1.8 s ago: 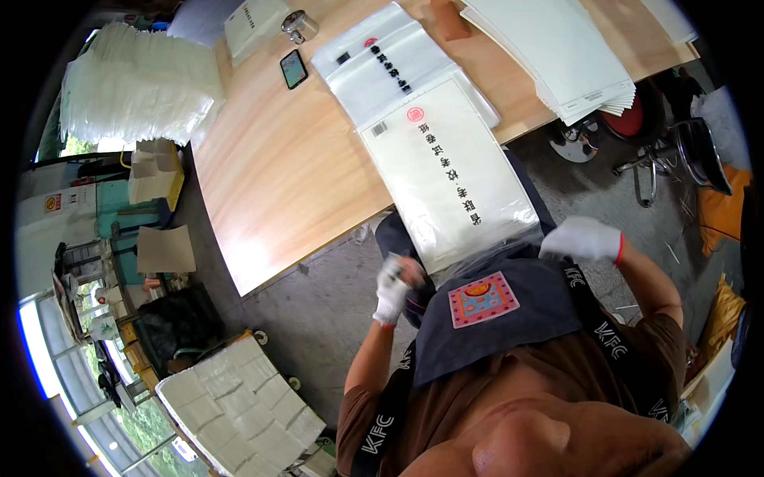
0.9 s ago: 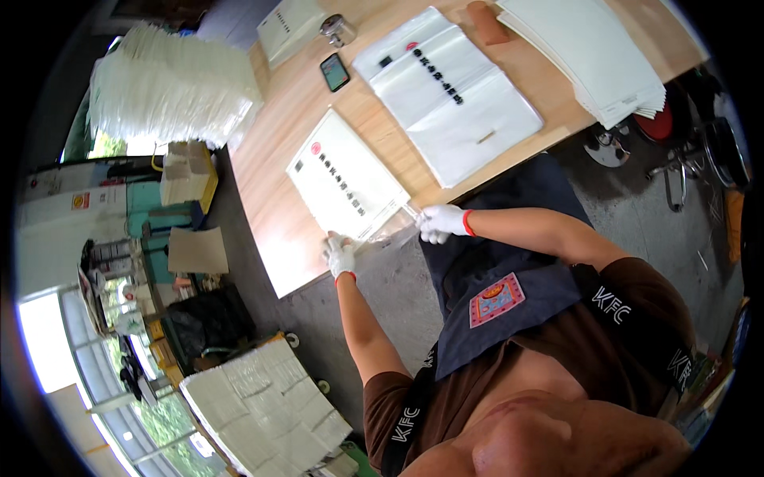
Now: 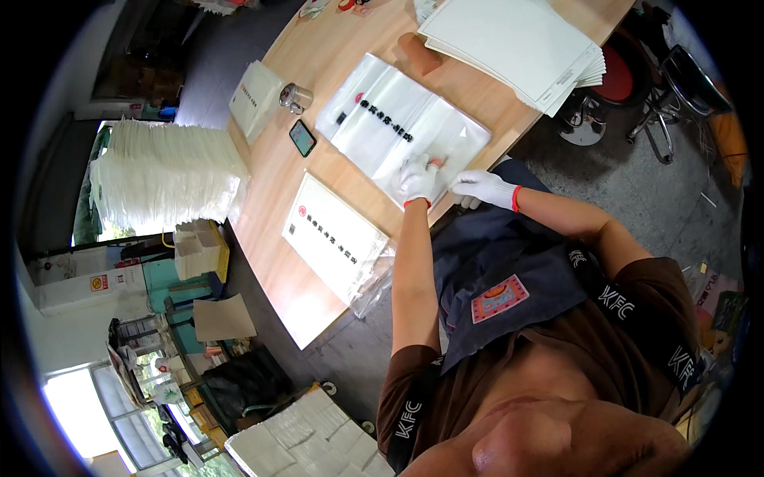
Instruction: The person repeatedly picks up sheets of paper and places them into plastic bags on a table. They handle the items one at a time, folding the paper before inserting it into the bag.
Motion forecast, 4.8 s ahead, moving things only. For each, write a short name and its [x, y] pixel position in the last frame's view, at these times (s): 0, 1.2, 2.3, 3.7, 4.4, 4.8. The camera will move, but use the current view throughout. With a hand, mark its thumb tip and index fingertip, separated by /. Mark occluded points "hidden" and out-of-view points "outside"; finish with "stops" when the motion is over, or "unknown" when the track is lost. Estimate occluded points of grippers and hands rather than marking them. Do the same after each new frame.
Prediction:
clear printed plastic bag: [402, 131] [424, 125] [440, 121] [421, 125] [434, 179] [454, 202]
cream paper sheet: [513, 42] [513, 42] [519, 89] [449, 134] [447, 181] [459, 200]
left hand: [435, 162]/[431, 163] [461, 127]/[459, 113] [493, 121]/[492, 118] [513, 166]/[526, 145] [446, 259]/[441, 259] [477, 296]/[473, 295]
right hand: [456, 187]/[453, 191] [442, 147]/[441, 130] [535, 177]/[527, 152] [473, 156]/[468, 143] [529, 197]/[532, 187] [553, 249]/[559, 246]

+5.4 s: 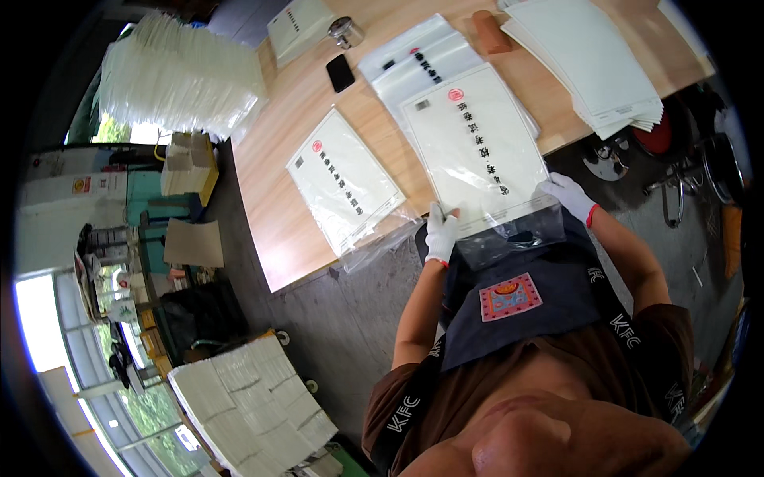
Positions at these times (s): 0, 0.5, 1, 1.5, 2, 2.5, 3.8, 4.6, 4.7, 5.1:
clear printed plastic bag: [480, 161] [347, 172] [347, 179] stops
cream paper sheet: [477, 153] [343, 164] [344, 176] stops
clear printed plastic bag: [420, 66] [420, 66] [420, 66] [464, 97] [484, 107] [483, 100] [502, 128] [476, 107] [496, 112] [486, 142]
cream paper sheet: [583, 57] [583, 57] [583, 57] [583, 57] [583, 57] [583, 57] [586, 112] [518, 149] [515, 130] [494, 157]
left hand: [449, 212]/[439, 204] [337, 226]/[324, 221] [400, 174]/[388, 161] [476, 131]/[469, 132] [435, 73]/[431, 65] [521, 128]/[524, 124] [584, 194]/[571, 138] [529, 184]/[545, 169] [564, 166]/[580, 153] [526, 204]/[531, 195]
right hand: [543, 185]/[541, 185] [393, 181]/[396, 180] [475, 229]/[471, 226] [497, 160]/[494, 164] [509, 135]/[522, 147] [495, 130]/[490, 121] [583, 150]/[584, 141] [527, 156]/[524, 151] [515, 149]/[518, 137] [549, 162]/[547, 135]

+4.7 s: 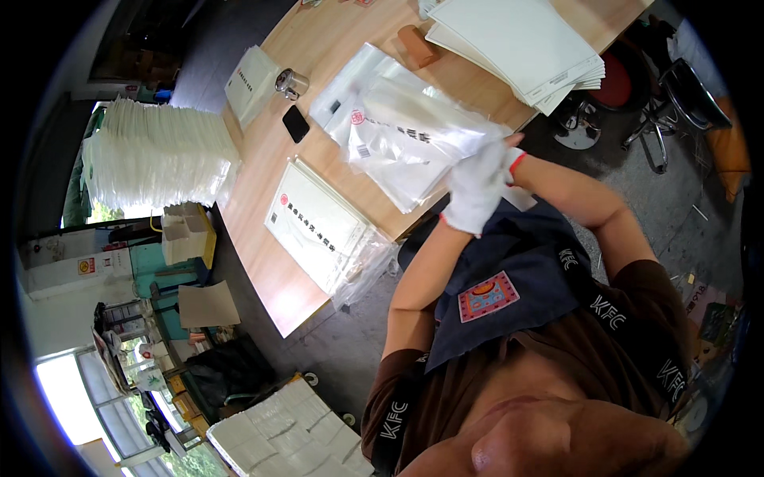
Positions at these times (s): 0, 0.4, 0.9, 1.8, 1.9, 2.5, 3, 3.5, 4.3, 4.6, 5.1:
clear printed plastic bag: [418, 134] [422, 163] [447, 193] [398, 172] [356, 190] [320, 222] [322, 228] stops
cream paper sheet: [448, 141] [438, 171] [447, 193] [394, 166] [352, 184] [316, 216] [318, 224] stops
clear printed plastic bag: [352, 83] [352, 83] [352, 83] [352, 83] [352, 83] [352, 83] [352, 83] [410, 140] [444, 152] [431, 135] [406, 137]
left hand: [501, 160]/[512, 142] [483, 205]/[485, 195] [451, 296]/[446, 299] [391, 233]/[388, 230] [355, 256]/[352, 254] [325, 274]/[316, 273] [404, 213]/[399, 206] [483, 180]/[484, 188] [525, 191]/[543, 172] [496, 154]/[498, 145] [495, 120]/[495, 112]
right hand: [457, 157]/[457, 144] [495, 157]/[484, 132] [541, 245]/[551, 238] [473, 185]/[467, 188] [435, 193]/[433, 198] [370, 224]/[371, 211] [436, 249]/[433, 244] [498, 195]/[502, 189] [467, 164]/[460, 160] [485, 154]/[478, 149] [535, 100]/[527, 89]

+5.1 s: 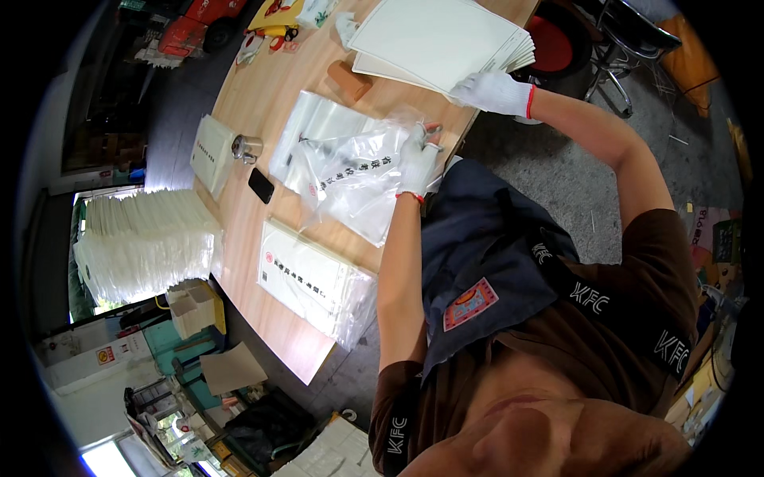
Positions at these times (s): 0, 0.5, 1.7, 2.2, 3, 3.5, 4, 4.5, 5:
clear printed plastic bag: [358, 176] [349, 185] [334, 187] [366, 197] [397, 197] [375, 216] [309, 276] stops
cream paper sheet: [439, 45] [436, 126] [414, 191] [384, 203] [389, 191] [365, 210] [302, 271] [305, 279] [305, 279]
clear printed plastic bag: [308, 134] [308, 134] [308, 134] [308, 134] [308, 134] [308, 134] [308, 134] [338, 176] [344, 165]
left hand: [437, 132]/[436, 124] [402, 164]/[402, 154] [419, 225]/[427, 204] [452, 227]/[453, 219] [435, 290]/[431, 293] [374, 268]/[359, 268] [335, 325]/[323, 324] [390, 185]/[386, 182] [357, 170]/[360, 176]
right hand: [471, 98]/[460, 90] [484, 123]/[481, 111] [429, 179]/[426, 172] [457, 199]/[436, 173] [499, 208]/[510, 204] [439, 200]/[436, 202] [350, 272]/[355, 262] [432, 258]/[430, 255] [368, 171]/[371, 176]

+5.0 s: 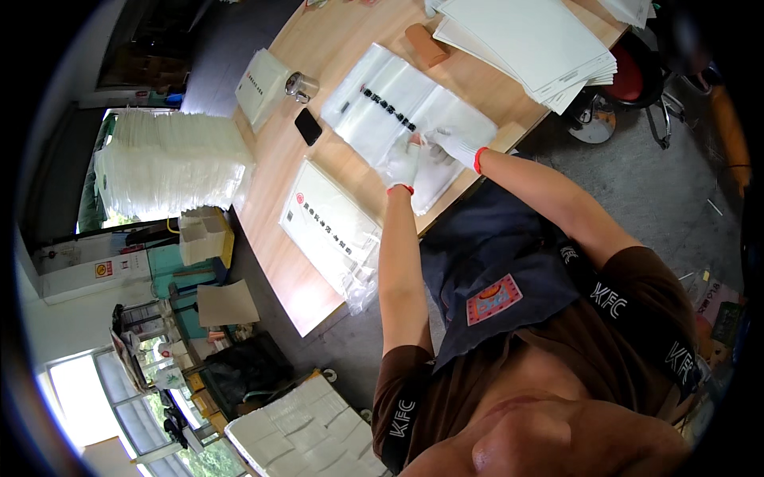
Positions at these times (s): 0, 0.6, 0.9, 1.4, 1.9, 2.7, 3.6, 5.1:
clear printed plastic bag: [408, 125] [428, 138] [431, 117] [432, 114] [426, 133] [394, 158] [442, 181] [335, 229]
cream paper sheet: [528, 42] [528, 42] [528, 42] [528, 37] [531, 107] [491, 167] [454, 183] [325, 225]
left hand: [416, 135]/[416, 141] [514, 180]/[527, 168] [465, 138]/[467, 132] [502, 97]/[508, 97] [523, 156]/[490, 110] [479, 204]/[474, 181] [464, 250]/[458, 243] [344, 279]/[328, 277]
right hand: [426, 138]/[427, 144] [439, 140]/[434, 129] [521, 133]/[510, 126] [546, 99]/[541, 89] [540, 147]/[533, 122] [523, 166]/[532, 161] [534, 188]/[529, 167] [378, 228]/[387, 227]

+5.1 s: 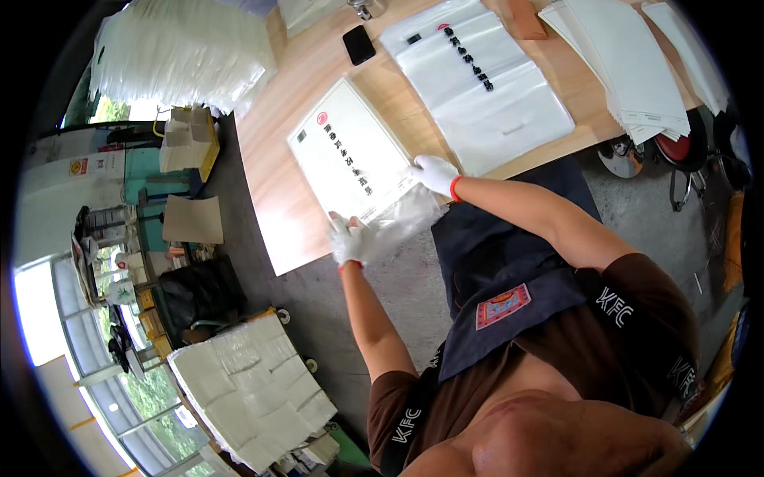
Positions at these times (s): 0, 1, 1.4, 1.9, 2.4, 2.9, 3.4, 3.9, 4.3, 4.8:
clear printed plastic bag: [358, 161] [373, 162] stops
clear printed plastic bag: [476, 86] [476, 86] [483, 83] [481, 82] [491, 98] [546, 101] [524, 73] [506, 83] [513, 138] [490, 141]
cream paper sheet: [623, 62] [623, 62] [623, 62] [623, 62] [623, 62] [623, 62] [627, 63] [595, 117] [605, 117] [565, 155]
left hand: [349, 220]/[329, 213] [629, 407]/[674, 371] [509, 127]/[502, 124] [497, 122]/[496, 122] [462, 56]/[453, 51] [601, 192]/[614, 183] [556, 110]/[556, 105] [569, 117]/[567, 117] [606, 190]/[597, 135] [563, 156]/[570, 119]
right hand: [411, 175]/[420, 177] [533, 204]/[531, 207] [555, 191]/[550, 196] [539, 150]/[532, 155] [529, 110]/[532, 115] [537, 141]/[530, 133] [618, 122]/[617, 106] [628, 169]/[632, 148] [612, 152]/[610, 141] [608, 185]/[612, 174]

